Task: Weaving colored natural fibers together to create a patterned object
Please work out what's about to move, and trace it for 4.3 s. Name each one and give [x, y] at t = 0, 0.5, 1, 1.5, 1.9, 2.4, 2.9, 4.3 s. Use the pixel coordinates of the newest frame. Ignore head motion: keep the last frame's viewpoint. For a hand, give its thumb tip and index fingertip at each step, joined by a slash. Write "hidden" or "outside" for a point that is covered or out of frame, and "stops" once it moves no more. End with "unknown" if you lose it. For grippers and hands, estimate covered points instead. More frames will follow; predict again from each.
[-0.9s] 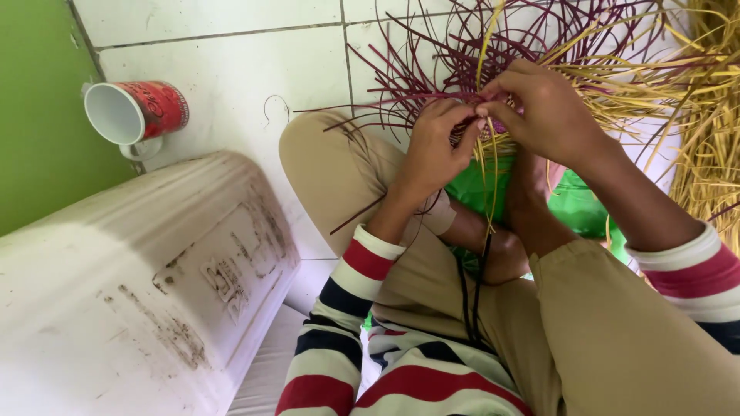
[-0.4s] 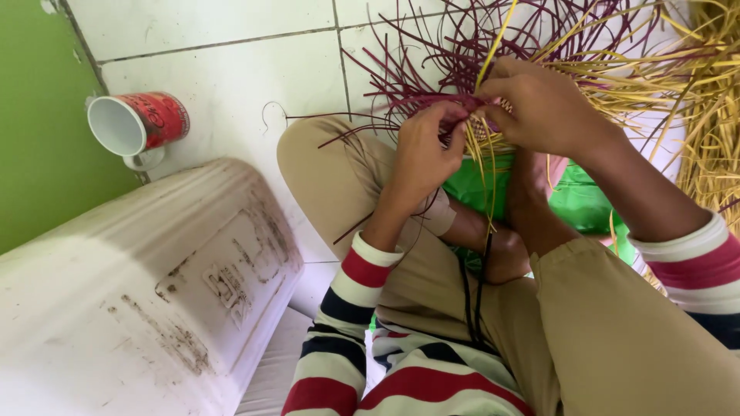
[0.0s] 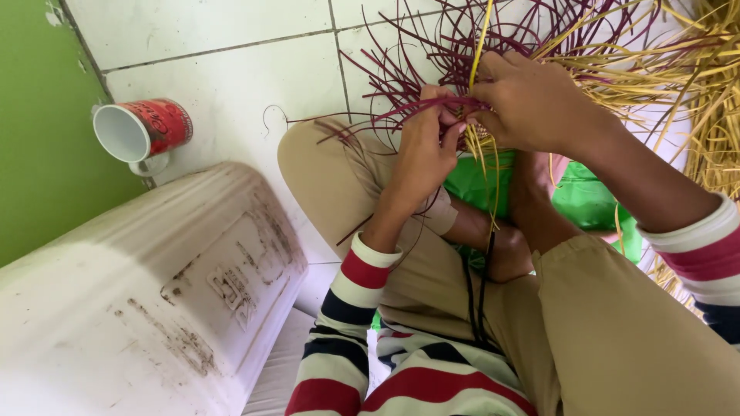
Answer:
maroon and yellow woven fiber piece: [483, 104] [488, 102] [492, 101] [500, 99] [503, 97] [515, 83] [547, 92] [511, 85]
single yellow fiber strand: hidden hidden hidden hidden hidden [713, 80] [653, 132] [502, 102]
left hand: [461, 124]/[456, 112] [476, 113]/[476, 103] [478, 102]/[479, 98] [481, 106]/[480, 108] [481, 113]/[475, 111] [465, 129]/[443, 112] [563, 138]/[602, 115] [473, 108]/[468, 107]
right hand: [477, 117]/[478, 104] [498, 99]/[483, 93] [492, 96]/[483, 92] [486, 140]/[491, 130] [514, 106]/[503, 109] [712, 82]/[705, 79] [737, 128]/[719, 132] [505, 109]/[508, 101]

